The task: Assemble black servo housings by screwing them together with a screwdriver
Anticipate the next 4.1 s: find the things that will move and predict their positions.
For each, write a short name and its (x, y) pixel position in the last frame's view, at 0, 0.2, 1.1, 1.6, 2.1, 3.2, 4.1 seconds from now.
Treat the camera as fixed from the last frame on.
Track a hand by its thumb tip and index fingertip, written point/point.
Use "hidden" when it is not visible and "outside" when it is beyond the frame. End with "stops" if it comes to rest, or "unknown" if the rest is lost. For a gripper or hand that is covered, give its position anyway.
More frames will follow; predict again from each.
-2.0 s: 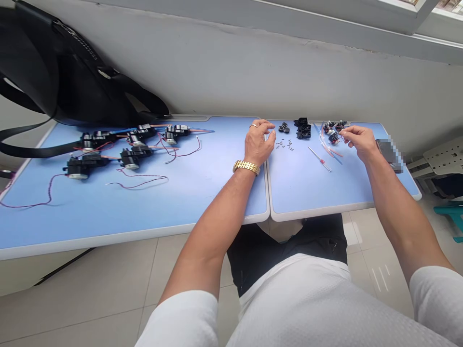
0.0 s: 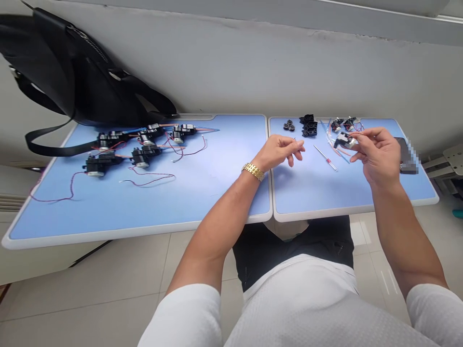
black servo gearbox with white gears and red wire: (343, 142) (311, 133) (290, 138) (295, 146) stops
left hand: (306, 140)/(301, 154) (309, 137)/(310, 149) (295, 148)/(291, 144) (298, 158)/(292, 154) stops
right hand: (352, 134)/(358, 136) (318, 129)/(323, 130) (317, 134)/(310, 132) (304, 146)/(297, 144) (302, 147)/(297, 148) (307, 142)/(304, 141) (305, 142)/(304, 148)

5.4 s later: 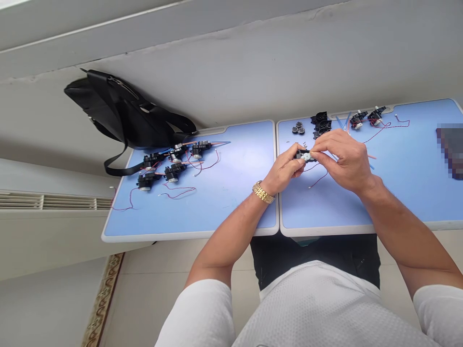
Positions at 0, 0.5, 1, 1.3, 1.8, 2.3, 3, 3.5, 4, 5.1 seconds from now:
right hand: (312, 150)/(312, 158) (314, 150)/(314, 158) (311, 151)/(312, 158) (313, 151)/(307, 155) (311, 156)/(314, 164) (309, 156)/(312, 161) (311, 158)/(311, 166) (310, 157)/(311, 164) (307, 165)/(305, 149) (315, 153)/(315, 160)

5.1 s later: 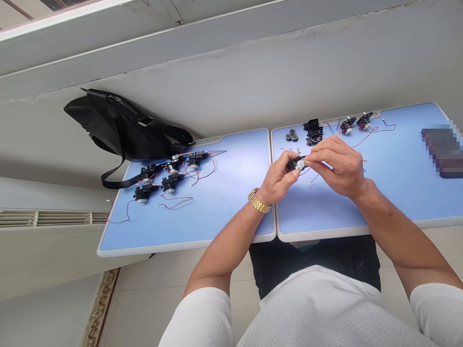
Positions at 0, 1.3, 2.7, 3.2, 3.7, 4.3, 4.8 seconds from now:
black servo gearbox with white gears and red wire: (297, 164) (299, 165) (322, 191) (324, 188) (316, 177) (301, 164) (298, 163)
black plastic housing cover: (314, 139) (314, 139) (314, 139) (315, 144) (315, 144) (303, 151) (296, 160)
left hand: (300, 171)/(299, 165) (298, 173)/(299, 165) (330, 202)/(331, 191) (328, 195)/(331, 186) (322, 185)/(323, 175) (305, 169)/(306, 164) (299, 169)/(302, 163)
right hand: (306, 159)/(307, 166) (297, 173)/(295, 159) (319, 144)/(314, 133) (320, 146)/(316, 144) (323, 147)/(319, 148) (313, 157)/(306, 144) (308, 165)/(298, 153)

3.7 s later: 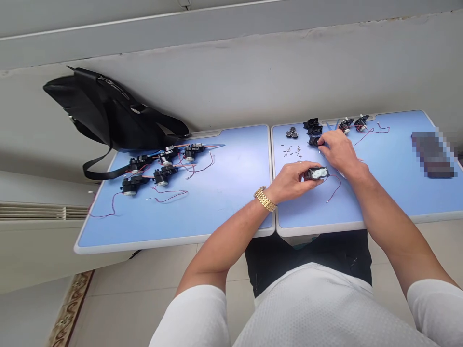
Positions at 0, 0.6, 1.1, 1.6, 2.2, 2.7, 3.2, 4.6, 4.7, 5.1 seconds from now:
black servo gearbox with white gears and red wire: (316, 173) (302, 161) (299, 159) (301, 158) (298, 159) (304, 161) stops
black plastic housing cover: (316, 142) (319, 135) (309, 146) (306, 150) (301, 152) (305, 155) stops
left hand: (321, 181)/(323, 172) (305, 166)/(306, 161) (300, 166)/(302, 159) (302, 165)/(304, 158) (297, 167)/(303, 152) (299, 157)/(307, 150) (301, 161)/(307, 150) (306, 167)/(307, 155) (309, 170)/(308, 151) (313, 167)/(307, 155)
right hand: (321, 147)/(318, 147) (315, 153)/(310, 139) (310, 160)/(302, 148) (307, 162)/(301, 146) (306, 162)/(299, 153) (305, 163)/(299, 157) (303, 164)/(298, 157) (309, 158)/(307, 152) (309, 155)/(308, 151) (311, 150)/(310, 149)

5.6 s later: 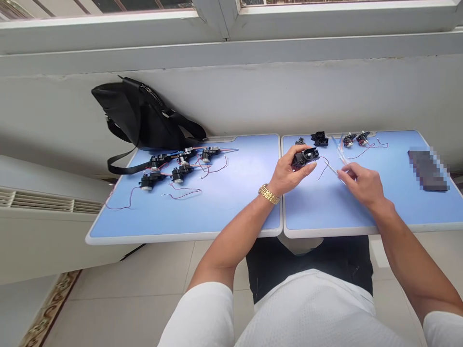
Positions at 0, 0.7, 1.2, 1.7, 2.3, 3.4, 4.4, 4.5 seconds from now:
black servo gearbox with white gears and red wire: (305, 159) (271, 142) (268, 143) (272, 147) (276, 150) (295, 164) (288, 154) (284, 153)
black plastic housing cover: (306, 156) (273, 139) (269, 141) (273, 144) (277, 148) (296, 162) (288, 153) (284, 151)
small screwdriver with clear and red handle: (333, 171) (364, 133) (339, 144) (337, 150) (323, 154) (333, 148) (334, 146) (330, 147)
left hand: (317, 166)/(311, 151) (283, 138)/(278, 135) (280, 141)/(273, 137) unknown
right hand: (339, 172)/(341, 175) (366, 145)/(364, 138) (340, 138)/(343, 142) (336, 138)/(342, 147) (325, 154)/(322, 154) (334, 144)/(336, 148) (337, 146)/(335, 146) (334, 149)/(332, 147)

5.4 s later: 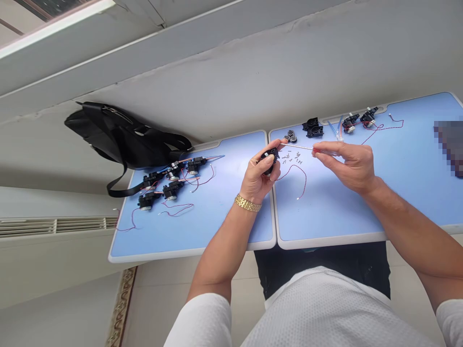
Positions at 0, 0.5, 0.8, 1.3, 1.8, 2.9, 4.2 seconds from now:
black servo gearbox with white gears and red wire: (270, 160) (271, 159) (271, 157) (281, 163) (284, 166) (284, 166) (288, 169)
black plastic housing cover: (270, 157) (271, 156) (271, 154) (281, 161) (285, 164) (285, 164) (289, 168)
small screwdriver with clear and red handle: (313, 149) (311, 151) (322, 144) (324, 154) (322, 155) (323, 156) (317, 163)
left hand: (274, 157)/(283, 141) (278, 157)/(281, 142) (286, 157)/(279, 142) (291, 163)/(288, 151) (293, 165)/(292, 154) (297, 170)/(297, 157) (297, 173)/(300, 161)
right hand: (316, 154)/(309, 152) (317, 155)/(308, 155) (329, 147)/(322, 145) (330, 152)/(327, 157) (329, 151)/(325, 160) (329, 153)/(328, 161) (321, 160)/(319, 170)

